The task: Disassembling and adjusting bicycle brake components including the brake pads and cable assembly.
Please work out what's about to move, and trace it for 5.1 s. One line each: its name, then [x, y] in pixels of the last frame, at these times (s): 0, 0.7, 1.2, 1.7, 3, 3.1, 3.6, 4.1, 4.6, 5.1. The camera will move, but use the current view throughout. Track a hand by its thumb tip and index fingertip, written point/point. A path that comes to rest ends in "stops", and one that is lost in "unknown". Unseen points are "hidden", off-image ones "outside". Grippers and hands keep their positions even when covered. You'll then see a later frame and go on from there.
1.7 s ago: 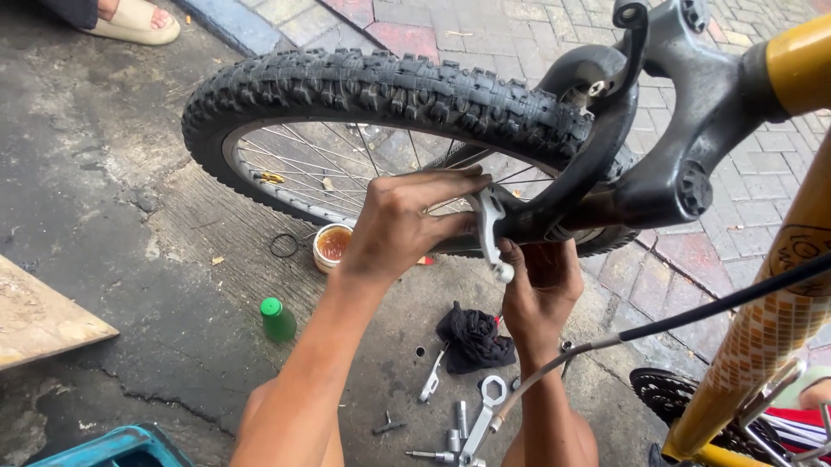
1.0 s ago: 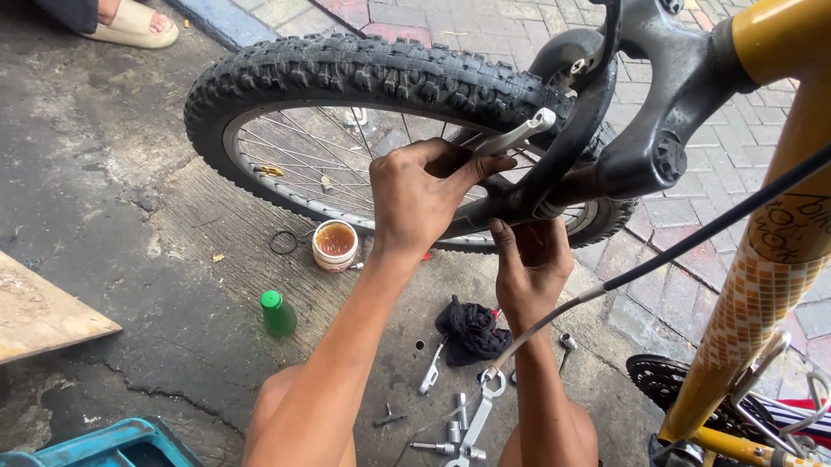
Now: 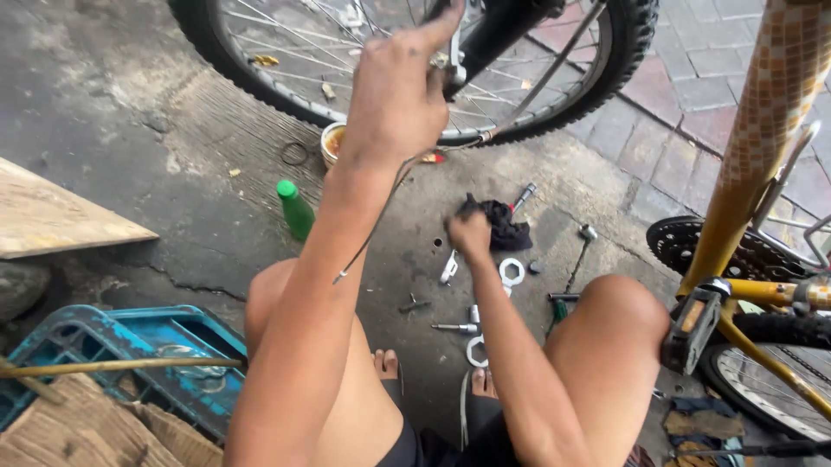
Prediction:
silver brake arm: [456, 44] [470, 34] [459, 40] stops
grey brake pad with threaded stud: [414, 306] [414, 306] [411, 300] [409, 295] [624, 212] [646, 199] [628, 184] [572, 175] [567, 160] [590, 143]
left hand: [429, 78]/[460, 4] [441, 95]/[458, 63] [431, 135]/[443, 119] [395, 300]/[388, 283] [555, 203]/[555, 177] [580, 183]/[575, 158] [595, 198]/[596, 124] [548, 189]/[547, 174] [570, 204]/[553, 179] [563, 177]/[546, 158]
right hand: [450, 222]/[457, 232] [444, 266]/[445, 263] [452, 249]/[455, 245] [442, 273]/[447, 276] [614, 177]/[601, 197] [613, 173]/[601, 193] [591, 145]/[576, 143] [573, 186]/[570, 171] [582, 181]/[583, 174] [573, 176]/[569, 179]

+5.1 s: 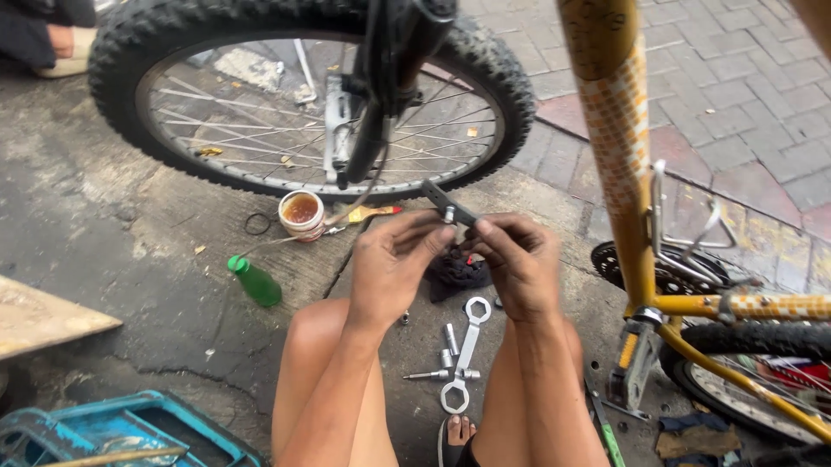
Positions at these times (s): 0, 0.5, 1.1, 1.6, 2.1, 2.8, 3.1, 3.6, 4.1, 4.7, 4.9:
grey brake pad with threaded stud: [449, 205] [483, 192] [471, 221] [467, 222] [464, 222] [461, 224] [460, 223] [457, 224] [443, 229] [443, 209] [430, 207]
left hand: [455, 232]/[445, 214] [463, 208]/[468, 192] [463, 224]/[457, 200] [459, 225]/[445, 202] [458, 228]/[445, 204] [453, 227]/[442, 207] [451, 226]/[439, 206] [447, 225]/[436, 206] [436, 224]/[427, 211] [299, 165]/[297, 164] [302, 88]/[314, 79]
right hand: [485, 223]/[484, 226] [529, 212]/[516, 205] [496, 230]/[497, 214] [490, 228]/[492, 216] [484, 230]/[487, 219] [475, 240]/[483, 215] [476, 241]/[486, 212] [477, 241]/[485, 211] [456, 240]/[463, 223] [461, 223]/[467, 212] [448, 222]/[452, 212]

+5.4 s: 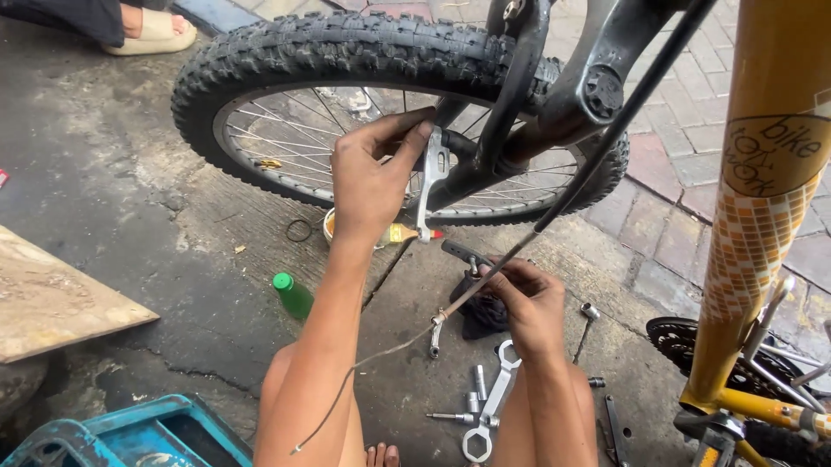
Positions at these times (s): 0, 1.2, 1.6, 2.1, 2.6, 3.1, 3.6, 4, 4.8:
silver brake arm: [431, 175] [432, 177] [447, 170] [446, 171] [424, 171] hidden hidden hidden hidden
grey brake pad with threaded stud: [469, 256] [477, 252] [498, 217] [472, 134] [469, 197] [550, 389] outside outside outside
left hand: [426, 128]/[426, 114] [419, 195]/[432, 143] [459, 170]/[449, 137] [447, 165]/[436, 132] [410, 189]/[419, 135] [396, 269]/[373, 253] outside [607, 465]/[605, 465] outside
right hand: [486, 274]/[492, 263] [493, 269]/[499, 259] [517, 242]/[523, 227] [500, 173]/[519, 150] [499, 227]/[504, 222] [564, 408]/[561, 396] outside outside outside

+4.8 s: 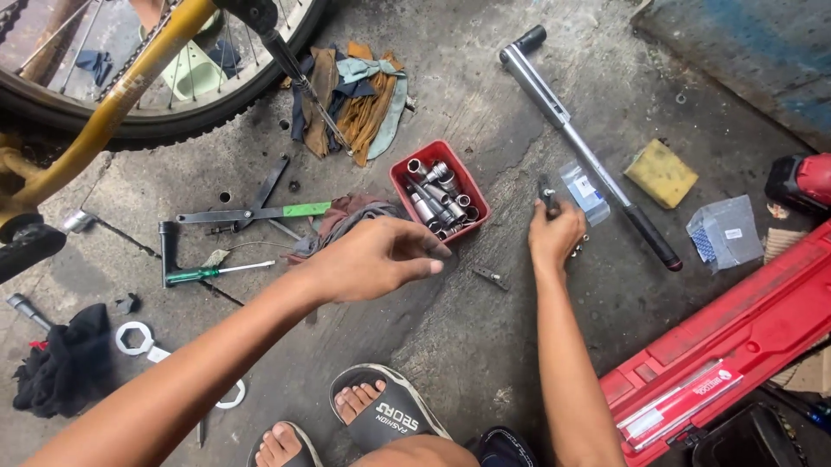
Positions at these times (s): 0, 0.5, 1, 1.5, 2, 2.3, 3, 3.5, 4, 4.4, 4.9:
grey brake pad with threaded stud: [548, 197] [527, 247] [536, 283] [518, 281] [518, 278] [514, 282] [509, 285] [512, 289] [520, 309] [524, 302] [528, 290]
small metal washer: hidden hidden hidden hidden hidden hidden [596, 245] [584, 263] [547, 315] [545, 313] [540, 314]
left hand: [439, 271]/[439, 255] [483, 237]/[480, 221] [537, 281]/[536, 265] [516, 277]/[516, 262] [512, 272]/[517, 259] [507, 275]/[513, 262] [505, 279]/[509, 265] [504, 284]/[504, 272] [518, 300]/[515, 290] [523, 294]/[515, 283] [521, 283]/[519, 278]
right hand: [539, 205]/[555, 203] [519, 259]/[531, 257] [534, 303]/[541, 298] [611, 253]/[618, 243] [605, 251]/[608, 242] [606, 255]/[611, 253] [599, 248]/[604, 235] [585, 265]/[589, 263] [548, 319]/[548, 317] stops

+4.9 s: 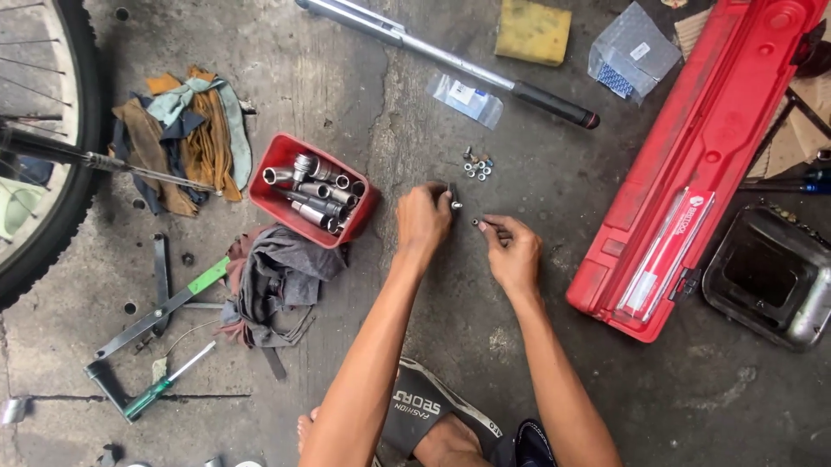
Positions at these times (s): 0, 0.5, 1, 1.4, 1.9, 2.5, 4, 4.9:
grey brake pad with threaded stud: hidden hidden [423, 240] [446, 247] [432, 262] stops
small metal washer: hidden hidden hidden hidden hidden [483, 200] [459, 250] [438, 262]
left hand: [446, 196]/[446, 191] [410, 210]/[412, 193] [421, 248]/[416, 236] [442, 246]/[444, 237] [426, 253]/[432, 242] [433, 263]/[410, 227] [438, 273]/[408, 225] [439, 274]/[416, 233]
right hand: [485, 228]/[486, 219] [488, 237]/[497, 225] [479, 237]/[483, 221] [487, 239]/[489, 232] [498, 213]/[499, 206] [482, 204]/[484, 198] [462, 255]/[460, 242] [481, 233]/[486, 227]

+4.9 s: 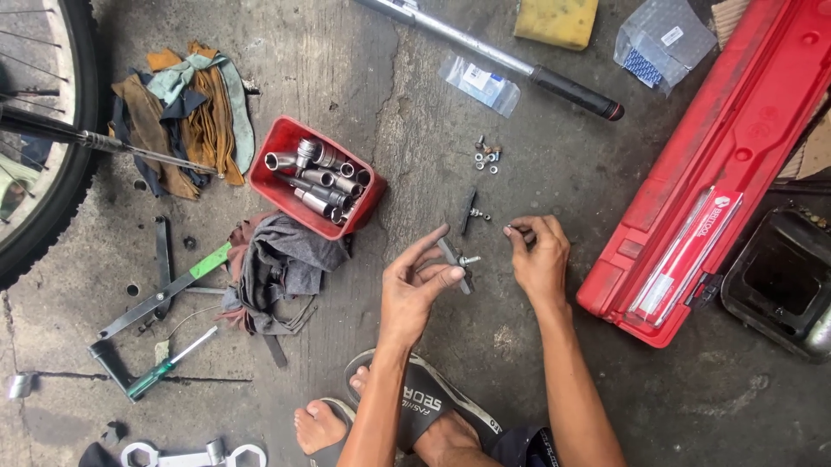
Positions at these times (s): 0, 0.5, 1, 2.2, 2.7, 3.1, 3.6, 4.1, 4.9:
grey brake pad with threaded stud: [454, 265] [452, 261] [452, 261] [450, 255] [428, 243] [431, 250] [439, 255] hidden hidden
small metal washer: [508, 230] [480, 256] [474, 259] [462, 251] hidden hidden hidden hidden hidden
small metal nut: hidden hidden hidden hidden hidden [481, 165] [490, 174] [515, 183] [509, 175]
left hand: [462, 274]/[441, 230] [458, 271]/[436, 226] [459, 269]/[438, 226] [455, 255]/[440, 222] [437, 249]/[421, 230] [440, 256]/[423, 234] [437, 254]/[420, 235] [446, 215]/[449, 193] [470, 179]/[468, 176]
right hand: [507, 233]/[513, 227] [492, 257]/[489, 246] [485, 258]/[483, 247] [461, 261]/[464, 248] [507, 228]/[512, 210] [510, 207]/[514, 191] [492, 175]/[495, 167] [515, 185]/[519, 181] [507, 181]/[514, 171]

